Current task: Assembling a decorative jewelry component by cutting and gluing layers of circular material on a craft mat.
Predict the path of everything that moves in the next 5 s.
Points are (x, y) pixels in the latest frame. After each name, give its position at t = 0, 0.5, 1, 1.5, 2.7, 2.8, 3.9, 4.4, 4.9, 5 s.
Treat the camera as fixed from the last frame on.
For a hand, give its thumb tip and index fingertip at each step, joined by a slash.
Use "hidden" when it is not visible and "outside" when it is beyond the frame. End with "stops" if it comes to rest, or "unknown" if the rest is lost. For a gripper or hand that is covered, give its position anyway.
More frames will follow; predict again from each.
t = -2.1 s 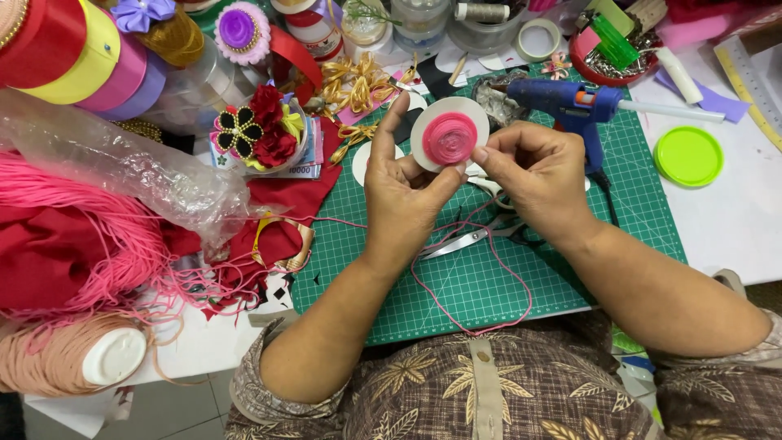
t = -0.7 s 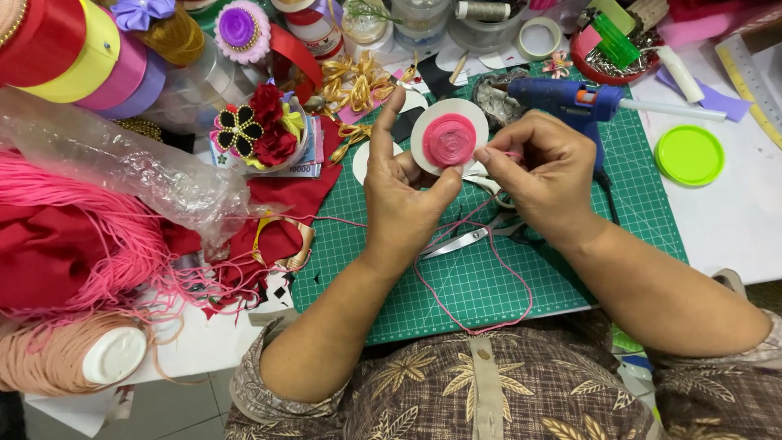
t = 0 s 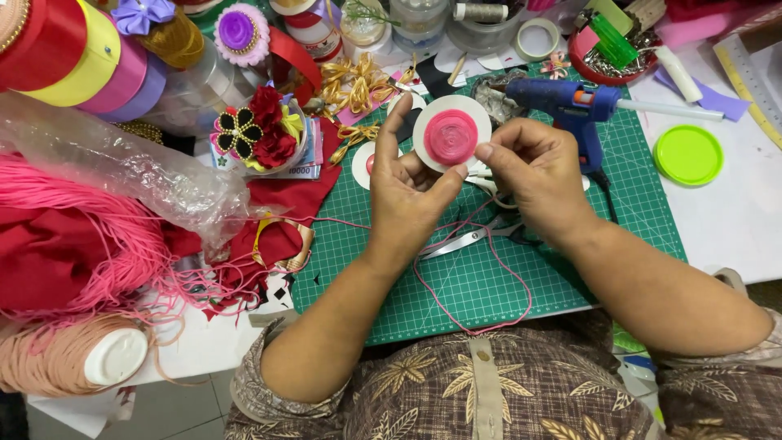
left hand: (465, 168)/(409, 98) (456, 165)/(393, 88) (455, 172)/(406, 86) (463, 170)/(411, 93) (463, 167)/(406, 100) (462, 166)/(404, 99) (458, 172)/(409, 92) (461, 167)/(408, 99) stops

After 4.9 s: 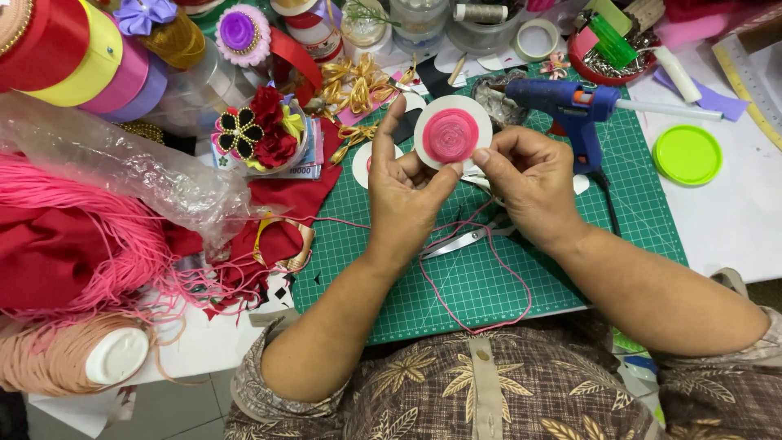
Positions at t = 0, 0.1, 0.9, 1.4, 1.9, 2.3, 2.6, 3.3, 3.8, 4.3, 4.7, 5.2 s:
white disc with pink coiled center: (453, 133) (451, 134) (443, 134) (447, 140) (448, 139) (451, 140) (447, 144) (456, 138) (459, 133) (459, 133) (458, 135) (462, 149)
left hand: (462, 165)/(402, 101) (462, 165)/(402, 101) (450, 164)/(390, 89) (451, 169)/(406, 88) (464, 164)/(408, 95) (467, 166)/(409, 95) (464, 168)/(410, 94) (461, 166)/(402, 98) (462, 161)/(398, 97) (460, 164)/(397, 99) (452, 166)/(397, 97) (450, 178)/(411, 94)
right hand: (475, 151)/(487, 166) (474, 151)/(486, 167) (466, 159)/(476, 164) (471, 151)/(478, 157) (473, 150)/(483, 160) (472, 152)/(483, 164) (467, 160)/(475, 166) (462, 152)/(469, 163) (466, 151)/(473, 160) (473, 146)/(474, 157) (476, 145)/(473, 155) (485, 138)/(475, 145)

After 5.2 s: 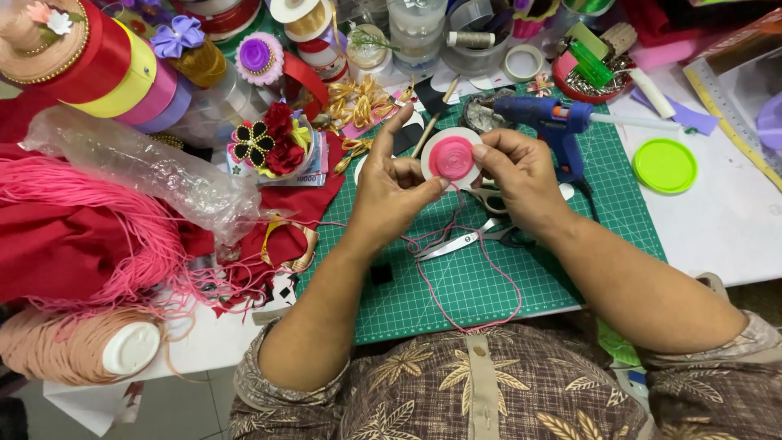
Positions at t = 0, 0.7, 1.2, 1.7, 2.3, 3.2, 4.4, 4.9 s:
white disc with pink coiled center: (453, 158) (454, 156) (454, 156) (415, 142) (430, 164) stops
blue hot glue gun: (546, 117) (546, 117) (546, 117) (550, 120) (576, 205) (521, 238) stops
left hand: (443, 184)/(407, 110) (432, 165)/(387, 102) (433, 165)/(430, 146) (396, 167)/(389, 169) (417, 192)/(404, 202) (419, 197)/(407, 212) (424, 198)/(416, 207) (420, 198)/(409, 210)
right hand: (473, 147)/(465, 154) (476, 144)/(470, 149) (481, 147)/(475, 139) (546, 169)/(572, 146) (566, 227)/(567, 196) (513, 259)/(518, 241) (513, 252)/(522, 246) (519, 257)/(525, 247)

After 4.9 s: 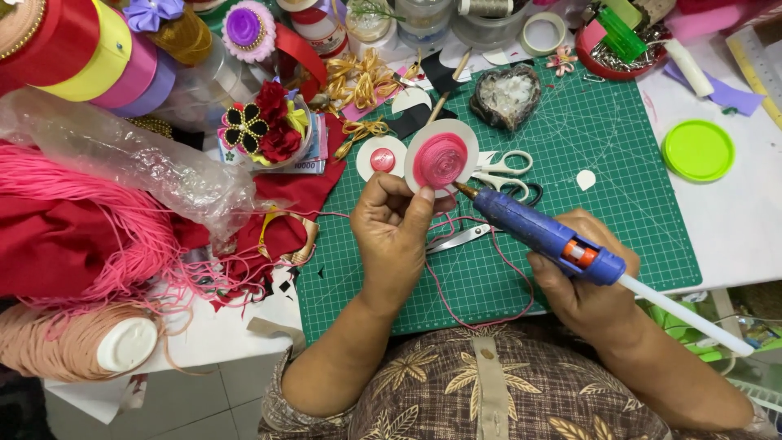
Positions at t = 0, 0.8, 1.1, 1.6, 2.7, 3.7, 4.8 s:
white disc with pink coiled center: (441, 158) (442, 157) (443, 157) (443, 157) (426, 144) (435, 134) (477, 177)
blue hot glue gun: (544, 236) (550, 230) (538, 237) (556, 223) (581, 83) (563, 110) (563, 110)
left hand: (428, 190)/(415, 203) (428, 189)/(414, 199) (429, 189)/(415, 199) (429, 189)/(415, 199) (413, 177)/(402, 184) (419, 170)/(405, 179) (456, 200)/(447, 195)
right hand: (536, 256)/(542, 243) (539, 251)/(549, 241) (529, 259)/(537, 250) (544, 243)/(554, 232) (591, 113)/(610, 76) (733, 173)/(757, 177) (509, 203)/(511, 191)

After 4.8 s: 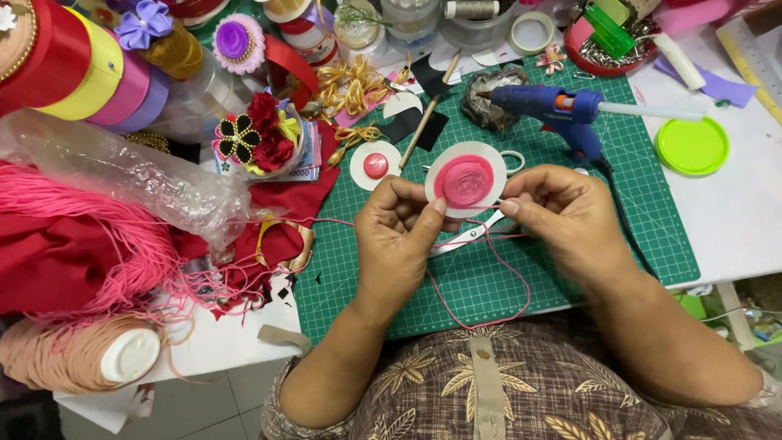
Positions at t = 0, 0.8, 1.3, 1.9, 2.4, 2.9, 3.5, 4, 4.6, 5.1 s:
white disc with pink coiled center: (466, 180) (473, 177) (475, 175) (458, 173) (468, 181) (476, 180) (471, 177) (466, 176) (463, 81) outside
pink cord strand: (487, 233) (488, 240) (487, 240) (486, 237) (486, 237) (486, 237) (486, 239) (486, 239) (485, 249) (514, 206)
left hand: (445, 203)/(436, 198) (466, 212)/(441, 171) (469, 213)/(440, 169) (453, 208)/(426, 157) (459, 216)/(430, 158) (469, 216)/(437, 155) (475, 213)/(426, 155) (473, 210)/(426, 153) (458, 137)/(372, 1) (425, 43)/outside
right hand: (499, 204)/(501, 191) (495, 194)/(498, 206) (497, 193)/(498, 206) (489, 214)/(494, 207) (504, 201)/(509, 185) (503, 196)/(505, 204) (495, 195)/(500, 209) (491, 193)/(494, 206) (502, 138)/(511, 137) (484, 34)/(488, 41)

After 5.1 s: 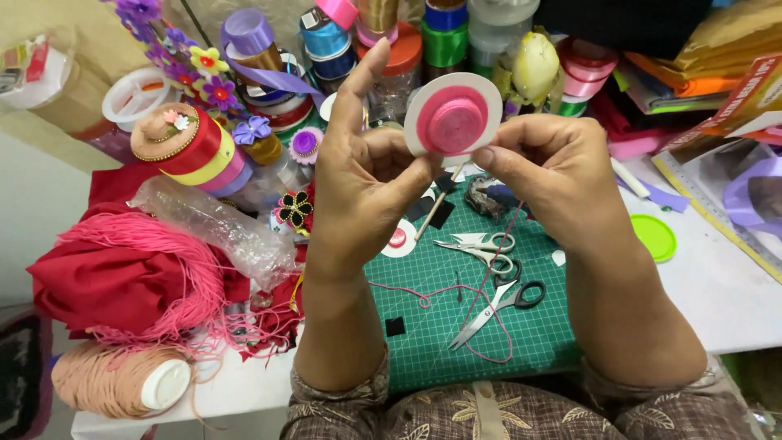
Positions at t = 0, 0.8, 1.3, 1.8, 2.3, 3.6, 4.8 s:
white disc with pink coiled center: (453, 119) (463, 105) (466, 98) (462, 99) (461, 101) (458, 99) (487, 113)
blue hot glue gun: (505, 195) (505, 195) (505, 195) (505, 195) (505, 195) (537, 206) (582, 223)
pink cord strand: (496, 253) (496, 247) (496, 246) (496, 244) (493, 248) (453, 267) (453, 251)
left hand: (443, 155)/(381, 47) (454, 148)/(366, 68) (455, 144)/(383, 69) (458, 147)/(384, 68) (456, 148)/(375, 67) (451, 144)/(447, 138) (478, 153)/(468, 148)
right hand: (475, 153)/(478, 156) (472, 136)/(488, 159) (477, 131)/(498, 158) (478, 133)/(489, 155) (475, 134)/(486, 158) (542, 239)/(551, 217) (558, 237)/(567, 233)

